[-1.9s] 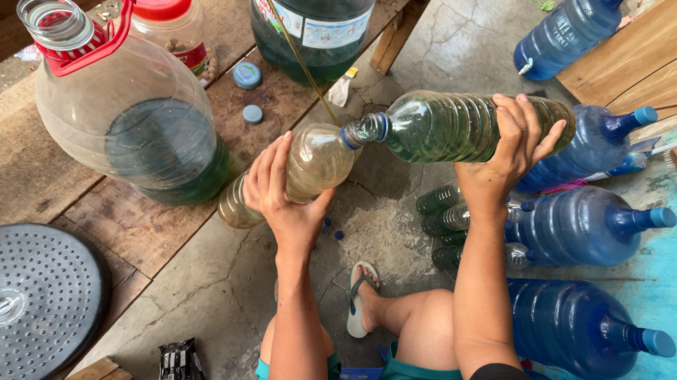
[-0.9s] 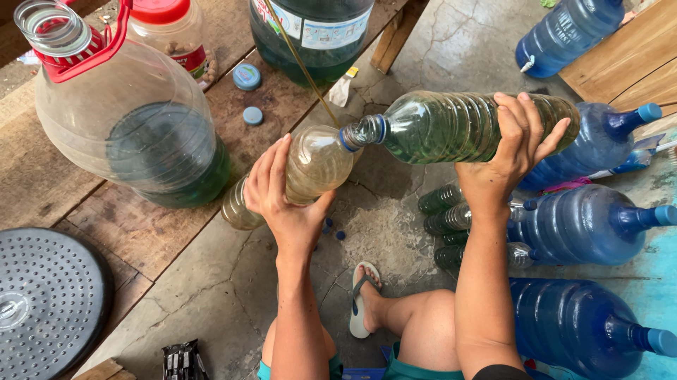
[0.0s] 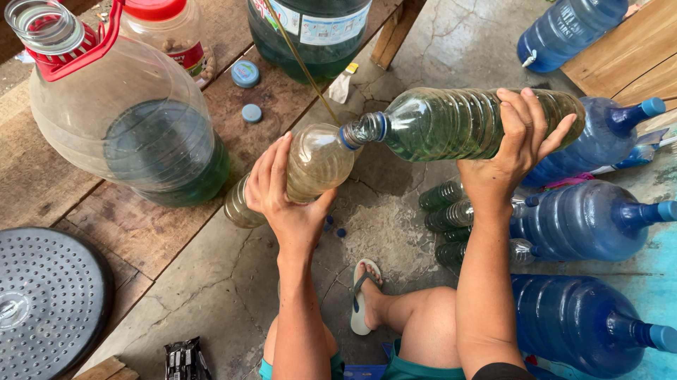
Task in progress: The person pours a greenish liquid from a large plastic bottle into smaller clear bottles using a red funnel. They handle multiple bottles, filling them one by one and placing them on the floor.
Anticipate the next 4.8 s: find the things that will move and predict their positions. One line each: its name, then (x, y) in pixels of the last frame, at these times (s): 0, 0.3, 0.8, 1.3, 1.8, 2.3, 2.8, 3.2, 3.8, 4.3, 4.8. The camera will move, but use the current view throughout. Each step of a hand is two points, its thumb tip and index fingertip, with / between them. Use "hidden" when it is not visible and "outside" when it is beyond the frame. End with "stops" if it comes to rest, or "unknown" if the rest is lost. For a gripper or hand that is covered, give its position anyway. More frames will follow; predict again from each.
ribbed plastic bottle of green liquid: (468, 125) (469, 125) (469, 125) (470, 126) (471, 126) (470, 125) (448, 128) (443, 120) (480, 124) (444, 144) (345, 171)
plastic bottle of pale yellowish liquid: (298, 172) (299, 171) (300, 171) (301, 171) (302, 171) (303, 171) (310, 168) (328, 166) (328, 175) (312, 187) (176, 325)
left hand: (337, 181)/(289, 138) (337, 181)/(289, 138) (338, 181)/(291, 138) (337, 181)/(290, 138) (338, 181)/(290, 138) (337, 182)/(290, 138) (341, 184)/(288, 138) (358, 185)/(299, 139) (359, 193)/(299, 148) (347, 209)/(275, 165) (237, 320)/(101, 326)
right hand: (461, 118)/(500, 105) (462, 118)/(501, 105) (462, 122)/(501, 105) (462, 123)/(502, 106) (459, 124)/(502, 105) (457, 123)/(501, 106) (436, 128)/(481, 109) (411, 147)/(464, 118) (428, 160)/(453, 130) (411, 167)/(437, 128) (322, 231)/(325, 170)

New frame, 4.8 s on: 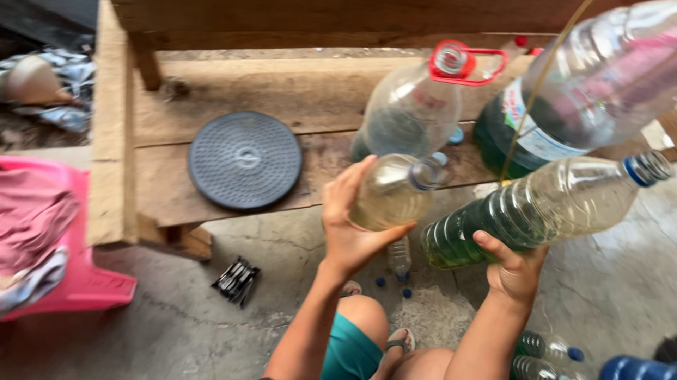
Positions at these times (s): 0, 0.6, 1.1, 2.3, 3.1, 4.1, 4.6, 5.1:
ribbed plastic bottle of green liquid: (534, 211) (324, 150) (214, 103) (269, 200) (303, 202) (283, 197) (324, 168) (379, 144)
plastic bottle of pale yellowish liquid: (389, 193) (167, 239) (46, 325) (143, 266) (138, 279) (152, 257) (166, 228) (158, 225)
left hand: (411, 224)/(371, 159) (215, 264)/(122, 209) (109, 329)/outside (198, 282)/(102, 234) (191, 289)/(101, 245) (209, 276)/(105, 224) (223, 265)/(112, 187) (211, 261)/(114, 193)
right hand: (478, 236)/(517, 201) (312, 205)/(329, 126) (206, 160)/(205, 60) (324, 211)/(329, 151) (346, 207)/(344, 149) (331, 220)/(342, 154) (322, 228)/(330, 126) (359, 199)/(377, 87)

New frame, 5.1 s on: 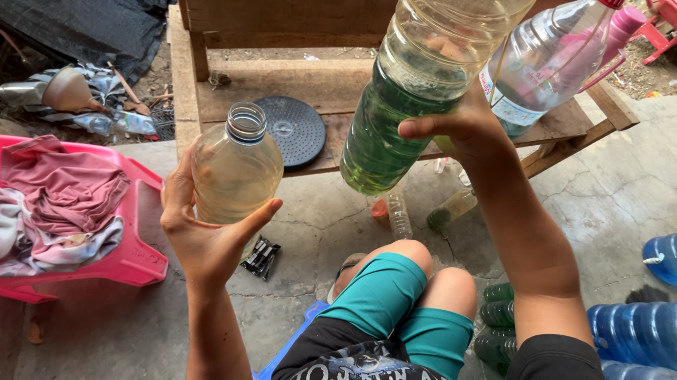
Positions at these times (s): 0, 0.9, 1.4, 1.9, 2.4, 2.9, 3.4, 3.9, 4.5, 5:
ribbed plastic bottle of green liquid: (423, 84) (534, 153) (492, 243) (498, 262) (496, 260) (496, 260) (496, 260) (496, 260) (496, 260) (493, 265)
plastic bottle of pale yellowish liquid: (236, 171) (425, 140) (489, 149) (480, 147) (487, 141) (489, 139) (494, 137) stops
small dark blue bottle cap: hidden (401, 255) (401, 255) (401, 255) (405, 252) (528, 251) (522, 261) (508, 271) (505, 275) (504, 295)
left hand: (278, 202)/(202, 144) (420, 185)/(383, 127) (474, 189)/(448, 150) (465, 183)/(444, 146) (477, 177)/(452, 140) (475, 179)/(453, 140) (479, 179)/(456, 141) stops
right hand: (403, 134)/(409, 54) (481, 199)/(515, 166) (454, 264)/(479, 265) (463, 274)/(488, 297) (388, 265)/(392, 254) (512, 268)/(521, 263) (515, 282)/(511, 268) (496, 280)/(507, 287) (500, 288)/(507, 284) (501, 278)/(509, 294)

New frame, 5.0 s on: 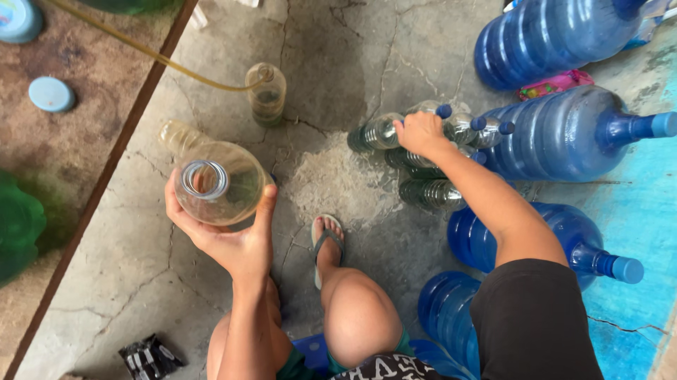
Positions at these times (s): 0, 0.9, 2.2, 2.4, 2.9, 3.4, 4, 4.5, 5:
ribbed plastic bottle of green liquid: (378, 133) (402, 198) (408, 205) stops
plastic bottle of pale yellowish liquid: (221, 184) (193, 252) (309, 96) (306, 102) stops
empty clear plastic bottle: (182, 137) (182, 137) (182, 137) (182, 137) (206, 200) (227, 258) (220, 325) (313, 151) (317, 141)
small dark blue bottle cap: (407, 155) (427, 195) (433, 209) stops
small dark blue bottle cap: (278, 198) (278, 198) (278, 198) (278, 198) (281, 209) (389, 200) (415, 226) (372, 123) (373, 104)
left hand: (273, 187)/(180, 176) (274, 212)/(182, 186) (329, 233)/(328, 204) (339, 226)/(339, 213) (344, 240)/(341, 235) (338, 241)/(343, 204) (349, 285)/(347, 220) (339, 242)/(343, 196) (321, 236)/(319, 182)
right hand: (394, 125)/(410, 129) (422, 189)/(434, 182) (300, 113)/(330, 82) (307, 125)/(330, 109) (264, 198)/(264, 201) (384, 195)/(382, 210) (406, 249)/(399, 233) (357, 130)/(362, 115) (356, 111)/(365, 99)

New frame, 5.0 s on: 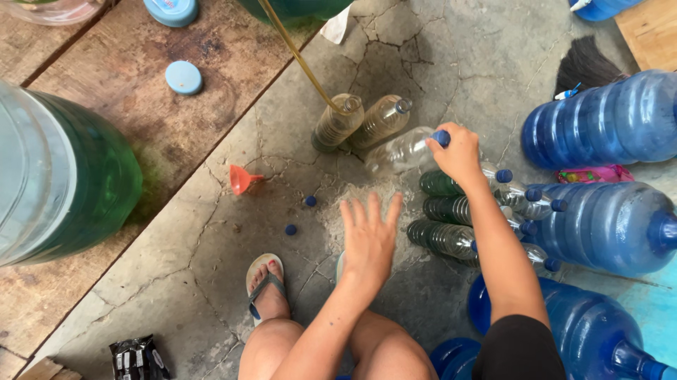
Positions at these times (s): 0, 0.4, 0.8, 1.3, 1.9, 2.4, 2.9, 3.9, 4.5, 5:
empty clear plastic bottle: (403, 153) (322, 244) (307, 269) (213, 260) (220, 367) outside outside outside hidden hidden
small dark blue bottle cap: (441, 138) (419, 182) (340, 207) hidden hidden (314, 249) stops
red funnel: (242, 179) (242, 179) (242, 179) (245, 182) (299, 196) (388, 219) (158, 312) outside outside outside
large clear jug with red handle: (55, 174) (55, 174) (55, 174) (55, 174) (55, 174) (55, 174) (55, 174) (40, 151) (7, 275) (41, 271)
left hand: (381, 243)/(395, 191) (396, 232)/(402, 173) (401, 239)/(402, 184) (349, 211)/(349, 168) (338, 241)/(304, 215) (277, 346)/(226, 337) outside outside outside outside
right hand: (427, 140)/(438, 131) (417, 187)/(410, 174) (347, 224)/(342, 213) (339, 218)/(337, 213) (339, 206)/(339, 204) (410, 237)/(403, 246) outside outside outside outside

